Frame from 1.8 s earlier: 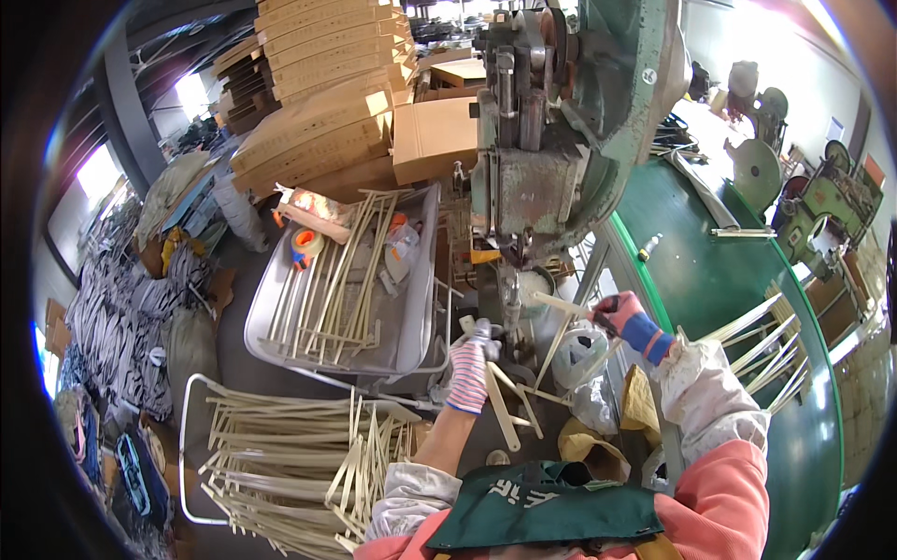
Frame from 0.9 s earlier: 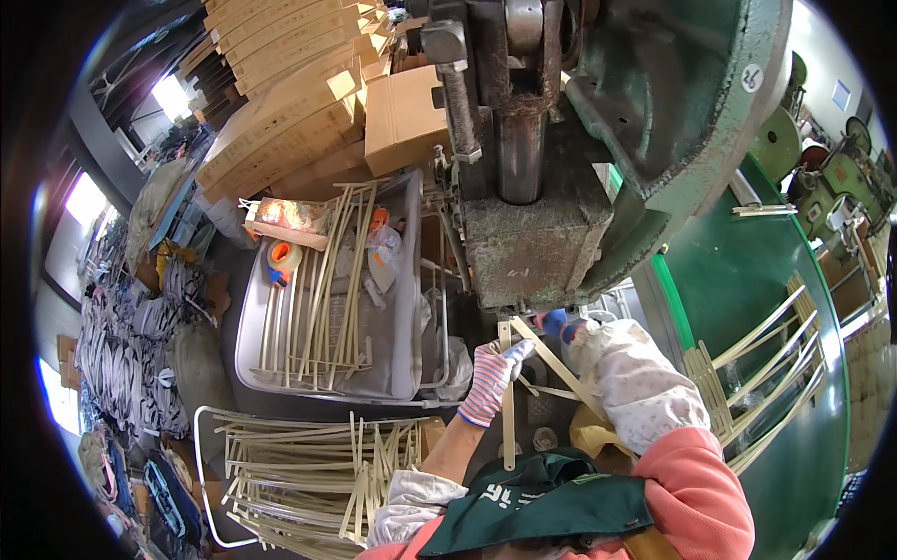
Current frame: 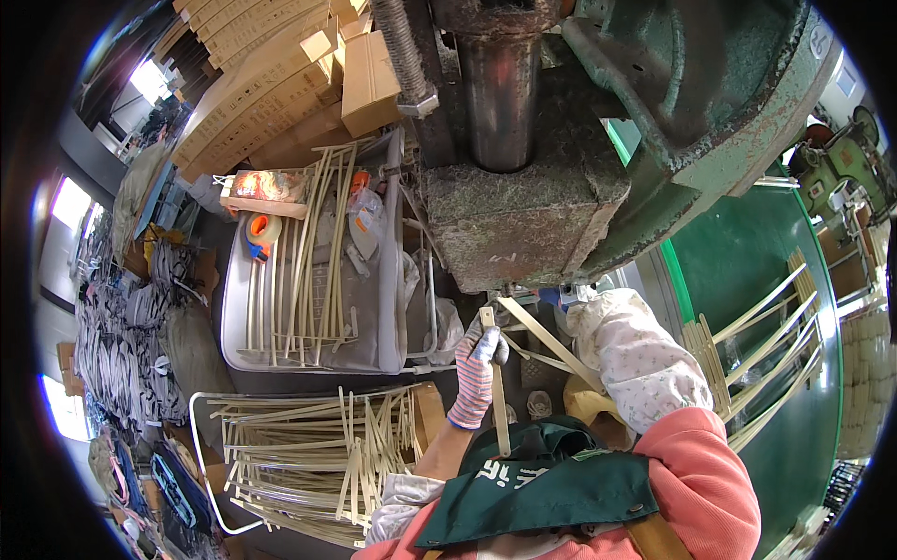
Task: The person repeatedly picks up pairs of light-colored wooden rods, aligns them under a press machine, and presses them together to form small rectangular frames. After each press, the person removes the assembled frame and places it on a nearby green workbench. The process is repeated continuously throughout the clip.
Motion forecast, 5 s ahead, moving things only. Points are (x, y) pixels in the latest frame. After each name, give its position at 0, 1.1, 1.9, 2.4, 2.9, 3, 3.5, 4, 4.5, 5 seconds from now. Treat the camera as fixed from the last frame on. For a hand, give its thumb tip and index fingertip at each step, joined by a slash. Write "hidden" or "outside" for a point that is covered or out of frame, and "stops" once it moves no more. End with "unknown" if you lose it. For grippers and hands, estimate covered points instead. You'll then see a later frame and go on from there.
pair of cream rod frames: (527, 356) (526, 356) (522, 357) (515, 356) (513, 352) (514, 347) (514, 346) (507, 355) (513, 334) (507, 330)
left hand: (492, 330)/(500, 317) (497, 318)/(497, 298) (497, 307)/(504, 313) (493, 304)/(497, 322) (491, 300)/(490, 317) (490, 302)/(489, 317) (496, 304)/(502, 307) (500, 308)/(509, 309) (493, 374)/(499, 373) (453, 356)/(455, 372)
right hand: (533, 296)/(527, 295) (514, 313)/(508, 295) (514, 297)/(506, 304) (516, 297)/(510, 301) (505, 292)/(505, 296) (506, 289)/(502, 292) (507, 290)/(510, 281) (518, 318)/(519, 299) (548, 343)/(546, 347) (566, 323)/(565, 331)

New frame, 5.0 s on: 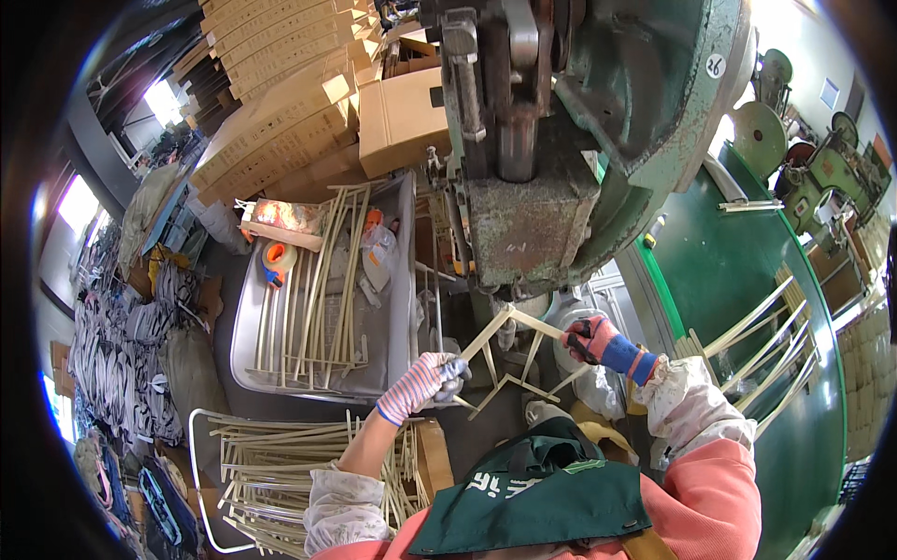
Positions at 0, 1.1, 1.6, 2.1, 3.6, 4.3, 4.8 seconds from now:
pair of cream rod frames: (513, 343) (509, 466) (592, 517) outside hidden hidden hidden
pair of cream rod frames: hidden hidden hidden hidden (765, 431) (837, 312) (851, 310)
left hand: (465, 364)/(467, 380) (438, 504)/(419, 490) (554, 550)/(478, 550) (367, 551)/(352, 558) (308, 521)/(284, 520) (624, 414)/(629, 390) (804, 403)/(818, 352)
right hand: (565, 338)/(564, 346) (594, 439)/(594, 422) (689, 404)/(683, 365) (551, 534)/(545, 526) (590, 434)/(599, 425) (830, 345)/(834, 342) unknown

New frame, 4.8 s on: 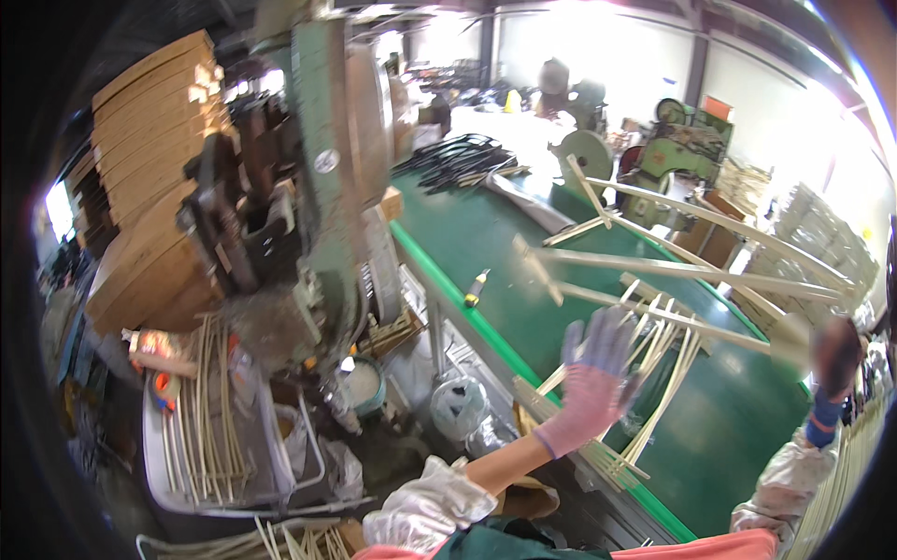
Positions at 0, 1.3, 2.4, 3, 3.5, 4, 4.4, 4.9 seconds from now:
pair of cream rod frames: (687, 266) (371, 433) (365, 436) (340, 482) (358, 530) (345, 444) (345, 427) (344, 432)
left hand: (643, 377)/(628, 327) (344, 398)/(350, 405) (343, 427)/(345, 422) (272, 458)/(282, 466) (365, 524)/(375, 518) (326, 435)/(333, 432) (327, 420)/(333, 420) (325, 424)/(332, 422)
right hand: (841, 341)/(836, 331) (381, 405)/(378, 408) (350, 382)/(350, 384) (344, 411)/(339, 401) (391, 514)/(367, 511) (383, 422)/(352, 399) (380, 428)/(345, 402) (377, 431)/(348, 403)

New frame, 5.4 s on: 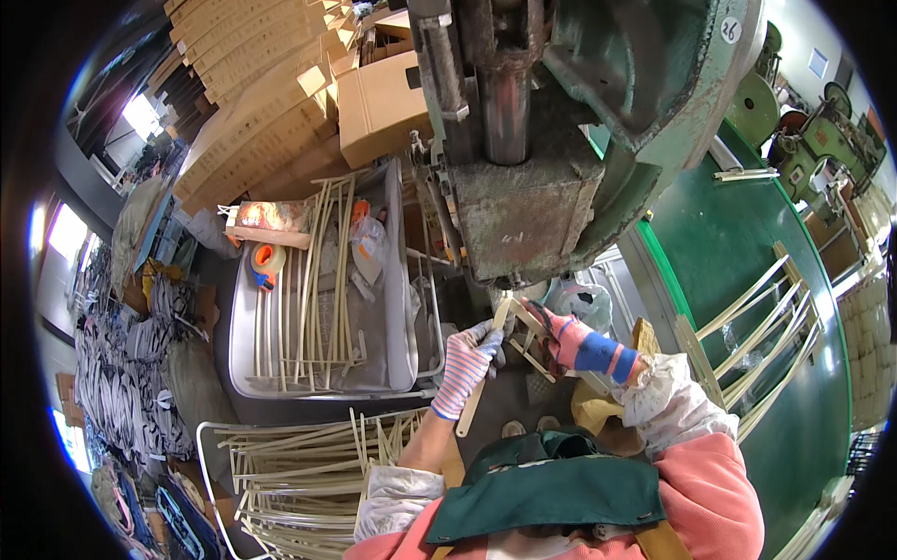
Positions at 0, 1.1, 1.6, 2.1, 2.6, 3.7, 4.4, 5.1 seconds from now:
pair of cream rod frames: (516, 343) (513, 332) (513, 337) (442, 430) (474, 424) (540, 343) (536, 353) (539, 357)
left hand: (500, 332)/(505, 329) (476, 358)/(480, 366) (469, 355)/(468, 359) (313, 443)/(301, 433) (254, 497)/(261, 495) (519, 297)/(520, 319) (519, 321)/(522, 332) (510, 328)/(506, 310)
right hand: (549, 340)/(522, 294) (563, 334)/(558, 342) (561, 335)/(562, 346) (605, 336)/(593, 335) (674, 315)/(656, 311) (569, 326)/(564, 329) (520, 281)/(519, 282) (518, 296)/(504, 300)

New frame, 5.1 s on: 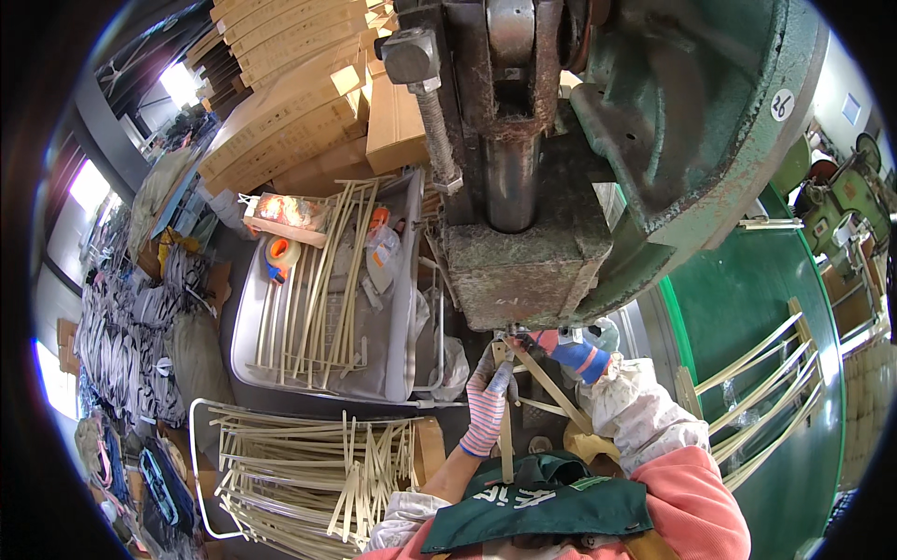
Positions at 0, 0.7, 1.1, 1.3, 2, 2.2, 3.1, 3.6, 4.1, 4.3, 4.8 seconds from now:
pair of cream rod frames: (533, 395) (538, 391) (531, 388) (528, 390) (511, 376) (509, 372) (515, 362) (512, 368) (514, 366) (511, 369) (502, 475)
left hand: (507, 364)/(506, 345) (507, 355)/(504, 335) (504, 354)/(507, 337) (502, 351)/(507, 335) (505, 354)/(507, 355) (505, 354)/(512, 350) (482, 405)/(487, 402) (459, 390)/(458, 403) (454, 385)/(455, 397) (458, 395)/(455, 398) (426, 511)/(416, 490)
right hand: (521, 330)/(507, 333) (517, 340)/(518, 340) (518, 340)/(511, 328) (525, 332)/(517, 328) (513, 340)/(508, 346) (513, 339)/(510, 348) (549, 386)/(544, 390) (564, 372)/(562, 377) (572, 362)/(568, 367) (576, 375)/(568, 372) (600, 468)/(602, 449)

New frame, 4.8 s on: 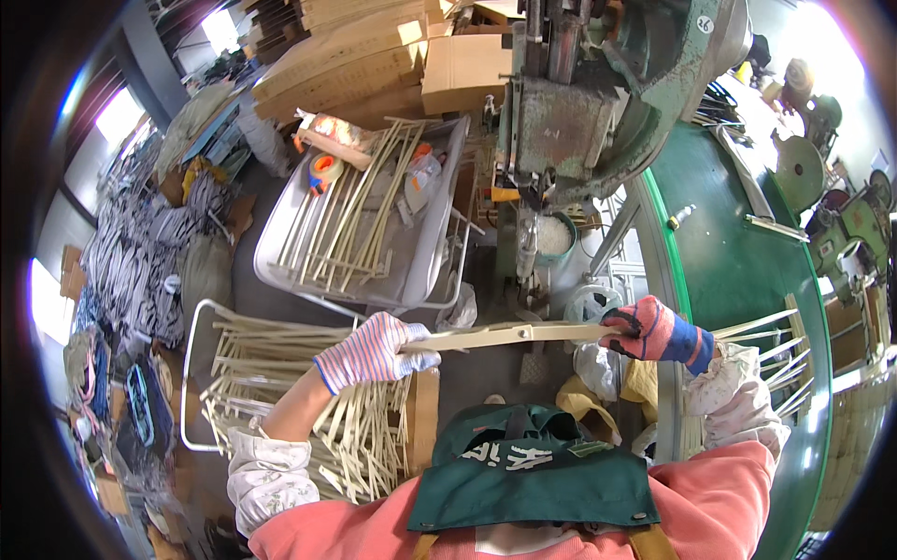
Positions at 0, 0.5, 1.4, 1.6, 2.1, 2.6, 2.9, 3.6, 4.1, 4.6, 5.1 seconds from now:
pair of cream rod frames: (519, 333) (538, 377) (292, 340) (273, 348) (282, 346) hidden hidden hidden hidden hidden hidden
pair of cream rod frames: (750, 325) (750, 325) (750, 325) (750, 325) (750, 325) (750, 325) (744, 331) (833, 327) (739, 377) (601, 329) (553, 342)
left hand: (438, 362)/(432, 344) (598, 462)/(569, 425) (291, 331)/(283, 322) (278, 339)/(276, 335) (285, 346)/(285, 338) (287, 342)/(286, 330) (391, 318)/(402, 308) (741, 361)/(762, 339) (777, 398)/(798, 341) (541, 302)/(568, 304) (506, 346)/(506, 344)
right hand: (608, 347)/(610, 330) (619, 353)/(623, 310) (425, 385)/(421, 384) (360, 364)/(366, 373) (360, 365)/(370, 368) (678, 379)/(692, 380) (679, 361)/(689, 357) (850, 433)/(858, 423) unknown

